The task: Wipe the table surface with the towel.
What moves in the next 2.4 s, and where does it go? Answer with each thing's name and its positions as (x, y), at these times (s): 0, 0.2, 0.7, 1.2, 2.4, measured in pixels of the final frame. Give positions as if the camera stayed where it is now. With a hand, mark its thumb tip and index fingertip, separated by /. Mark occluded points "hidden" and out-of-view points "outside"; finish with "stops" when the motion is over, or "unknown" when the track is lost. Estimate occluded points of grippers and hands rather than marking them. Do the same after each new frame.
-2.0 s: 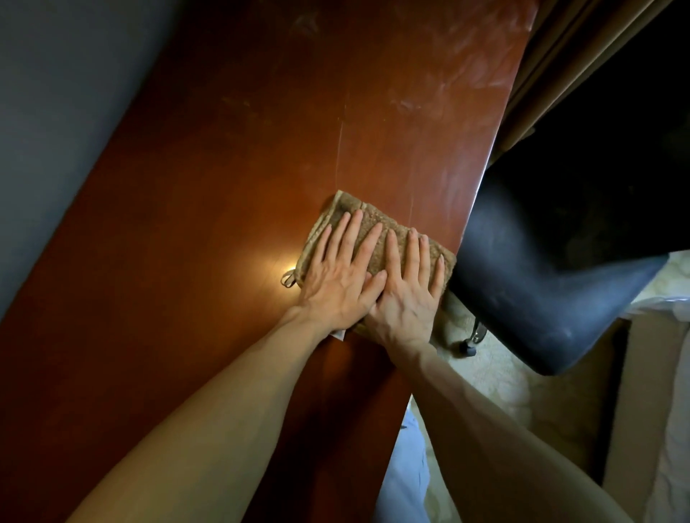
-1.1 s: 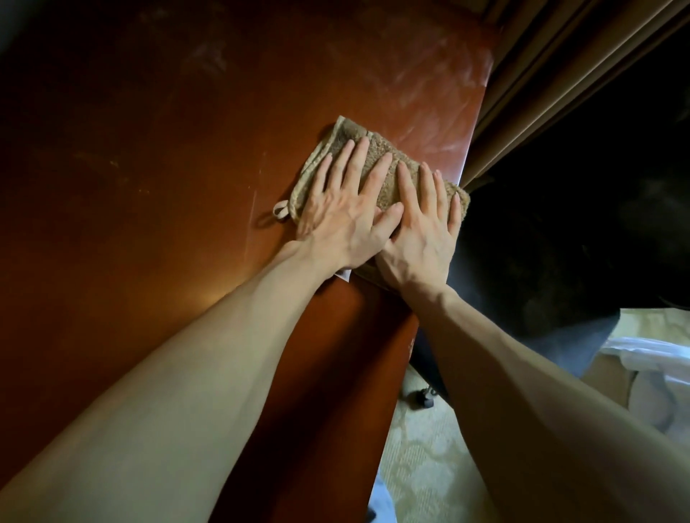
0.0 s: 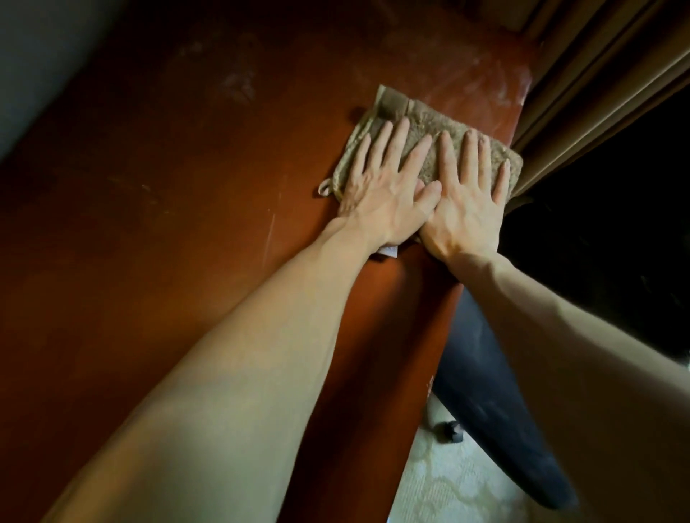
brown folded towel: (425, 173) (402, 221) (294, 452) outside (262, 295)
left hand: (434, 183)/(425, 133) (409, 238)/(402, 180) (291, 475)/(290, 392) outside (277, 299)/(243, 230)
right hand: (420, 176)/(453, 135) (396, 234)/(432, 187) (282, 469)/(330, 406) outside (262, 302)/(269, 238)

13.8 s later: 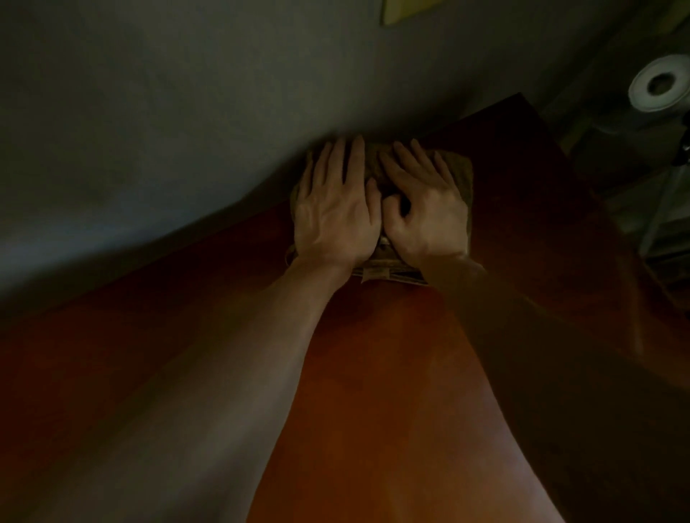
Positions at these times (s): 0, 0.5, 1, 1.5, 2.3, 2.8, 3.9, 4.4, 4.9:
brown folded towel: (385, 212) (385, 193) (385, 186) (372, 252) outside outside (467, 383) (476, 292) (478, 229)
right hand: (394, 189)/(387, 152) (393, 168)/(382, 135) (394, 156)/(381, 142) (379, 247)/(377, 198) outside outside (485, 386)/(488, 329) (492, 283)/(487, 235) (493, 215)/(484, 174)

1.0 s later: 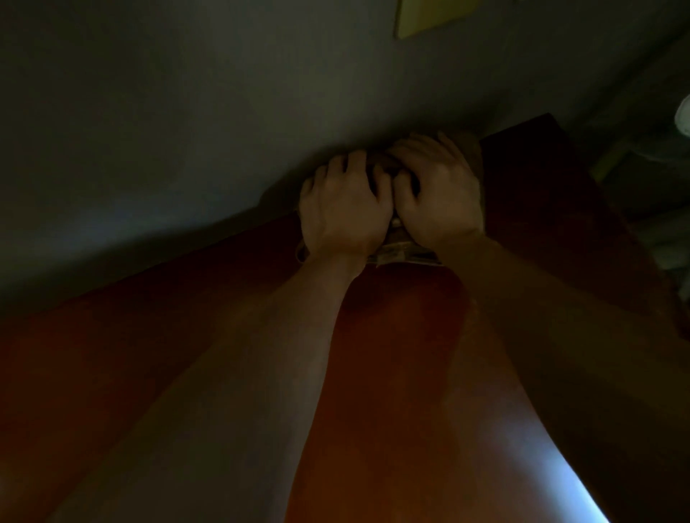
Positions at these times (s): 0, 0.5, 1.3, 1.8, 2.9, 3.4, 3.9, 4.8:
brown folded towel: (395, 201) (374, 270) outside outside (469, 424) (486, 323) (493, 253) (507, 189)
left hand: (371, 167)/(359, 165) (359, 254)/(343, 204) outside outside (466, 411)/(450, 341) (481, 305)/(460, 248) (487, 235)/(462, 188) (505, 166)/(477, 120)
right hand: (406, 171)/(393, 155) (381, 266)/(383, 214) outside outside (488, 431)/(497, 366) (504, 315)/(503, 261) (511, 240)/(503, 194) (526, 172)/(518, 130)

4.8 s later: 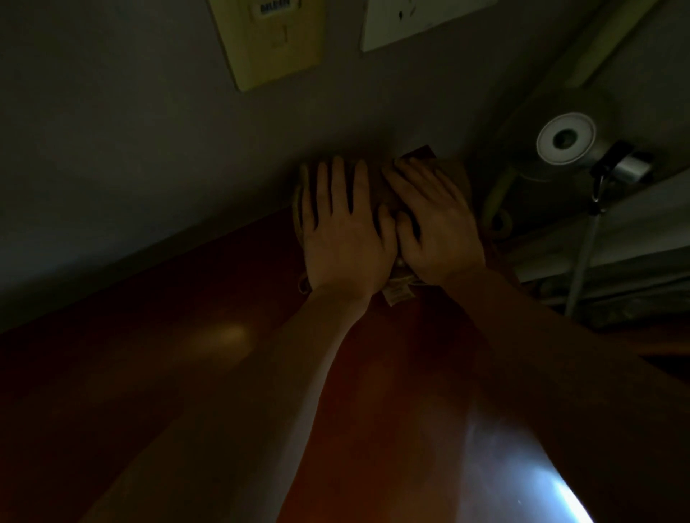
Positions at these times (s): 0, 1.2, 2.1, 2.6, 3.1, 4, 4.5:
brown folded towel: (386, 224) (395, 190) (404, 250) (401, 343) outside outside outside
left hand: (378, 204)/(351, 160) (382, 172)/(358, 147) (396, 249)/(388, 199) (395, 350)/(383, 288) outside outside outside
right hand: (400, 209)/(392, 167) (404, 172)/(399, 138) (415, 250)/(431, 200) (414, 348)/(432, 291) outside outside outside

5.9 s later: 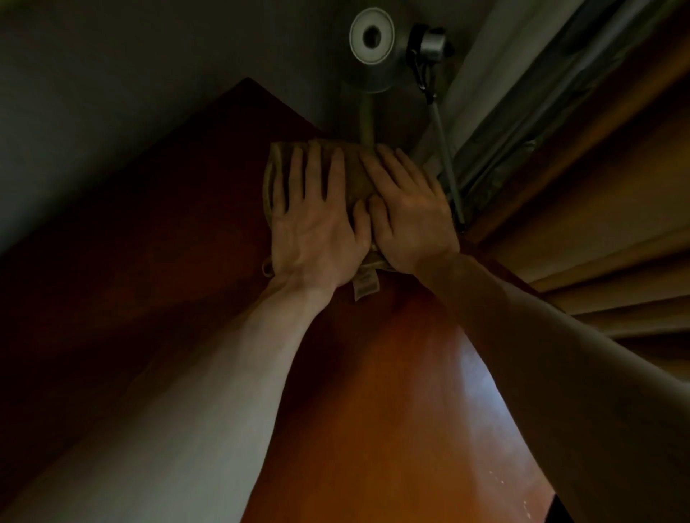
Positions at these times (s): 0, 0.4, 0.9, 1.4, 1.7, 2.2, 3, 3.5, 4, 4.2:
brown folded towel: (356, 207) (352, 193) (368, 230) (400, 368) (390, 510) outside outside outside (430, 461) (430, 410)
left hand: (356, 201)/(329, 152) (351, 184)/(325, 137) (371, 230)/(341, 175) (407, 378)/(380, 305) outside/(369, 438) outside outside outside/(397, 505) (445, 470)/(409, 394) (444, 415)/(411, 344)
right hand: (375, 194)/(371, 151) (368, 175)/(361, 138) (384, 227)/(388, 179) (428, 373)/(432, 312) outside/(430, 442) outside outside outside/(454, 504) (465, 457)/(458, 386) (461, 403)/(454, 336)

